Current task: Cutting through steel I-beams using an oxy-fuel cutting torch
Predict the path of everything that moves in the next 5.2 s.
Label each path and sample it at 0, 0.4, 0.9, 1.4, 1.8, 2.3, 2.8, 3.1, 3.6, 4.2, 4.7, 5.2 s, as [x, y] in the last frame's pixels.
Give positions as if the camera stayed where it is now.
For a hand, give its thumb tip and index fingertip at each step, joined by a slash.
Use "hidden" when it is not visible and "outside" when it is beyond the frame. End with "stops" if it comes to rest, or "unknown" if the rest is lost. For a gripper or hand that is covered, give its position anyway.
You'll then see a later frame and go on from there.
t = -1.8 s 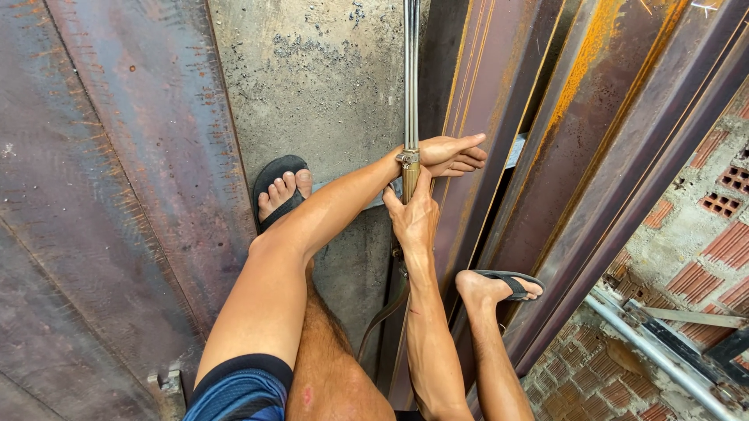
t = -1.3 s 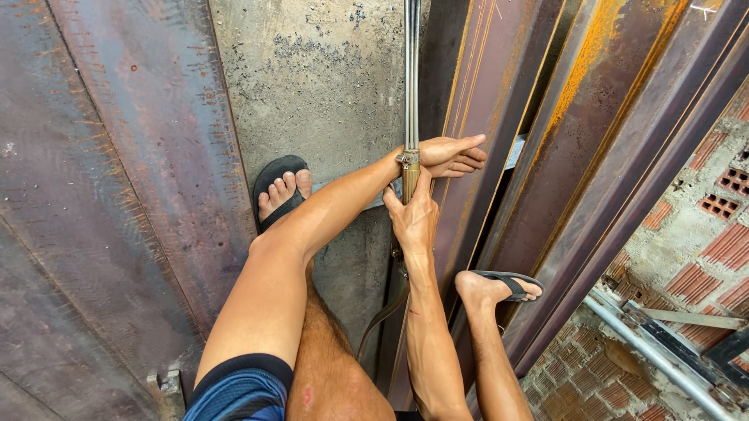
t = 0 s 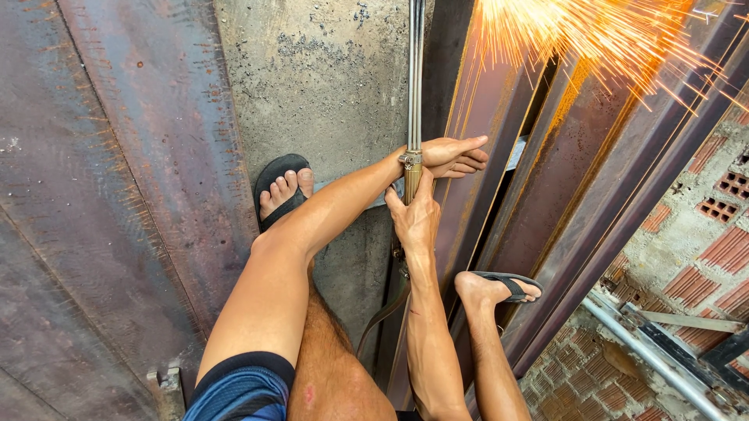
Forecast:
brass and steel oxy-fuel cutting torch: [413, 163] [413, 163] [413, 163] [413, 163] [413, 163] [414, 164] [413, 163] [413, 163] [413, 163] [413, 163] [482, 217] [481, 222]
right hand: [392, 189]/[415, 168] [391, 190]/[416, 167] [391, 190]/[416, 168] [392, 190]/[416, 167] [392, 194]/[418, 171] [391, 191]/[417, 168] [391, 191]/[417, 168] [390, 191]/[417, 168] [390, 191]/[416, 167] [393, 190]/[417, 167] [431, 235]/[470, 214] [443, 251]/[457, 224]

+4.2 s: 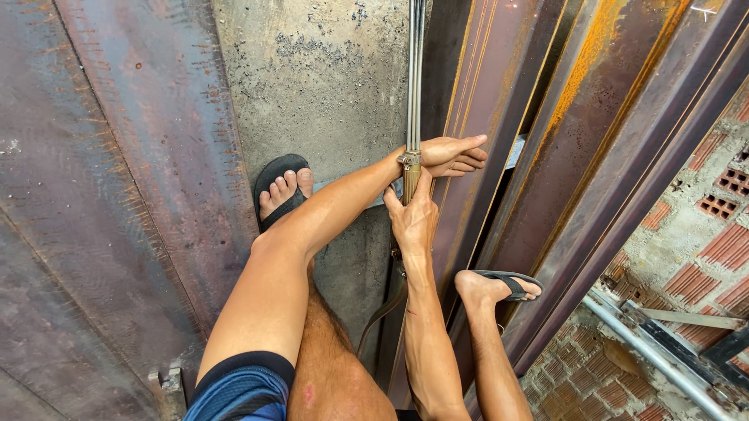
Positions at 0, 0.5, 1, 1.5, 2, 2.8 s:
brass and steel oxy-fuel cutting torch: [413, 163] [482, 216] [482, 220] [441, 221] [438, 225] [535, 304]
left hand: [486, 135]/[485, 156] [519, 156]/[509, 170] [457, 205]/[464, 201] [461, 206]/[462, 209] [461, 204]/[461, 215] [571, 344]/[554, 285]
right hand: [393, 190]/[417, 167] [432, 234]/[470, 213] [443, 250]/[457, 224] [420, 272]/[406, 233] [401, 256]/[414, 230] [488, 342]/[521, 305]

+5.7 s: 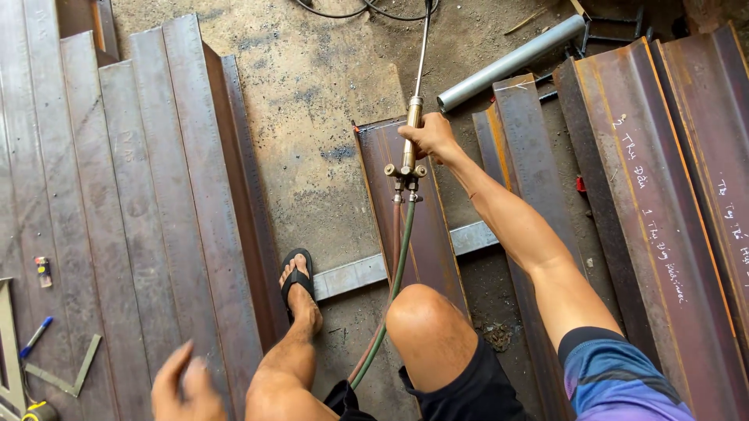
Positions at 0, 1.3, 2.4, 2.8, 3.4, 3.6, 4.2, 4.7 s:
brass and steel oxy-fuel cutting torch: [414, 113] [429, 212] [489, 266] [489, 257] [488, 241] [497, 244] [507, 253] [513, 255]
long rusty metal bar: [198, 406] [198, 406] [198, 406] outside outside outside [176, 405] outside
left hand: [207, 369]/[190, 349] [420, 168]/[430, 185] outside outside outside outside outside [314, 366]/[301, 366]
right hand: [399, 130]/[412, 131] [450, 223]/[424, 221] [479, 241]/[473, 243] unknown

